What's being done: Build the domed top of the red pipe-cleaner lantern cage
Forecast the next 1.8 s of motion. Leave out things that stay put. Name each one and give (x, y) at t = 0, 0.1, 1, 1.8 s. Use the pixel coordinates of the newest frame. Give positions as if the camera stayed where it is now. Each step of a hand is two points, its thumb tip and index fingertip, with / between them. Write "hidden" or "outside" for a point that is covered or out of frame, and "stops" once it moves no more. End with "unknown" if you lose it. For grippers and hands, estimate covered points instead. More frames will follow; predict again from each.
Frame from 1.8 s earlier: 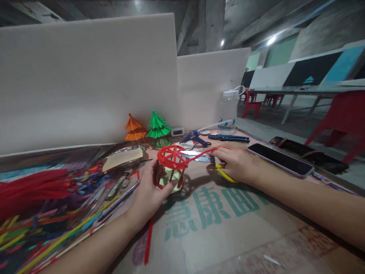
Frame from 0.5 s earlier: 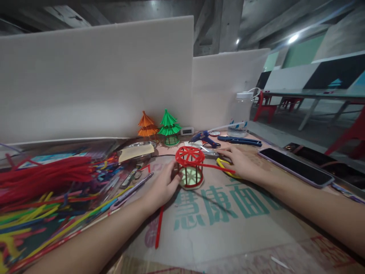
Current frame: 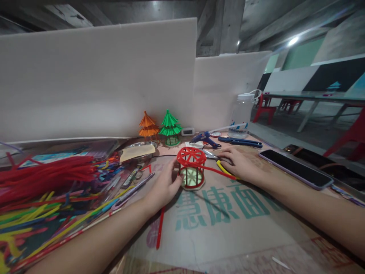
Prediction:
left hand: (183, 175)/(185, 159) (183, 175)/(184, 158) (182, 173)/(186, 162) (188, 183)/(190, 164)

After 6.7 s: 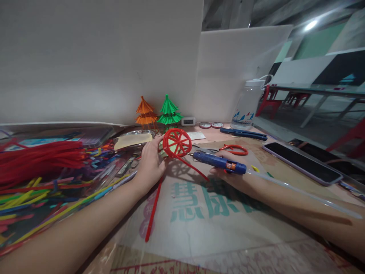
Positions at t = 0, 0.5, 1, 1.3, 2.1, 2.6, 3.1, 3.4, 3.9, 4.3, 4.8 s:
red pipe-cleaner lantern cage: (176, 145) (178, 148) (185, 154) (185, 152) (184, 150) (186, 154) (186, 154) (186, 155) (189, 163) stops
blue hot glue gun: (218, 162) (215, 121) (205, 128) stops
left hand: (169, 157)/(166, 137) (179, 160)/(174, 142) (183, 169)/(182, 152) (184, 167)/(180, 147) (182, 165)/(177, 143) (183, 169)/(182, 148) (184, 169)/(182, 150) (185, 170)/(184, 150) (186, 175)/(188, 153) (182, 161)/(184, 150) (182, 163)/(189, 161)
right hand: (206, 169)/(210, 165) (210, 128)/(212, 130) (206, 134)/(209, 133) (215, 137)/(217, 132) (210, 151)/(200, 156) (208, 147)/(200, 153) (210, 154)/(201, 156) (208, 152)/(200, 155) (209, 158)/(200, 160) (209, 158)/(198, 160) (209, 160)/(198, 162)

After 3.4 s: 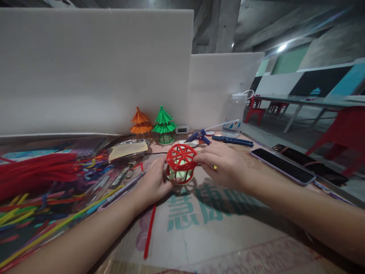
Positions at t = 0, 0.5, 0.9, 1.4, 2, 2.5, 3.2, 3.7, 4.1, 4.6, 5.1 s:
red pipe-cleaner lantern cage: (181, 163) (184, 170) (185, 171) (185, 171) (181, 173) (180, 175) (178, 165) (179, 172) (177, 168) (173, 163) (172, 163)
left hand: (180, 178)/(178, 158) (181, 182)/(182, 161) (177, 169)/(179, 159) (177, 170)/(183, 168) (179, 169)/(178, 154) (184, 191)/(191, 155) (181, 182)/(182, 155) (188, 189)/(179, 154) (182, 183)/(173, 151) (175, 177)/(173, 153) (177, 176)/(173, 154)
right hand: (200, 160)/(194, 163) (202, 165)/(194, 167) (201, 165)/(192, 168) (201, 167)/(191, 169) (202, 180)/(193, 182) (200, 179)/(193, 179) (184, 188)/(186, 184) (186, 178)/(196, 184) (193, 170)/(193, 183) (191, 166)/(193, 170) (190, 168)/(193, 171)

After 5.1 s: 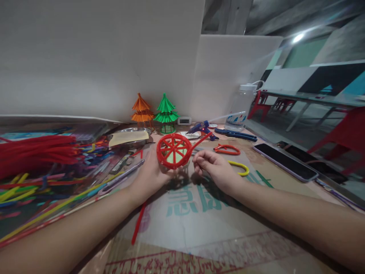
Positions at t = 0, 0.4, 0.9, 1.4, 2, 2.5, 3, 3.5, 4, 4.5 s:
right hand: (192, 158)/(195, 162) (190, 159)/(196, 167) (189, 165)/(194, 166) (194, 160)/(198, 166) (192, 165)/(195, 164) (193, 158)/(200, 171) (195, 162)/(196, 163) (190, 160)/(197, 161) (189, 169)/(188, 165) (188, 168)/(190, 168)

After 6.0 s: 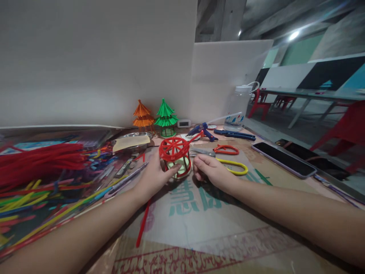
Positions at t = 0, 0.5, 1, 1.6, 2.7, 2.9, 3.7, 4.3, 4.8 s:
red pipe-cleaner lantern cage: (175, 157) (176, 156) (181, 158) (182, 159) (174, 155) (174, 156) (180, 155) (181, 153) (183, 157)
left hand: (181, 163)/(174, 147) (181, 167)/(175, 145) (182, 171)/(176, 144) (182, 173)/(178, 147) (180, 164)/(172, 143) (179, 161)/(172, 145) (184, 170)/(179, 148) stops
right hand: (191, 158)/(196, 171) (187, 165)/(193, 166) (190, 167)/(190, 171) (191, 167)/(198, 181) (189, 162)/(191, 162) (191, 156)/(198, 161) (190, 159)/(194, 164) (194, 157)/(197, 167) (193, 160)/(198, 171)

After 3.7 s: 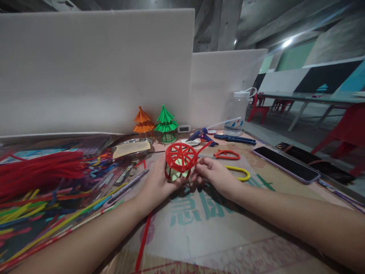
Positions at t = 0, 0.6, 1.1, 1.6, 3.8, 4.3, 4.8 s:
red pipe-cleaner lantern cage: (181, 161) (182, 160) (184, 163) (175, 160) (184, 148) (181, 151) (177, 154)
scissors with red and yellow handles: (218, 161) (218, 161) (218, 161) (218, 161) (220, 153) (220, 155) (224, 160)
left hand: (184, 176)/(180, 155) (183, 176)/(177, 152) (184, 178)/(179, 152) (183, 172)/(177, 152) (183, 164)/(171, 142) unknown
right hand: (191, 166)/(195, 170) (195, 164)/(198, 174) (194, 167)/(200, 178) (197, 159)/(199, 166) (216, 161)/(213, 150) (214, 161)/(213, 150) (215, 167)/(215, 154)

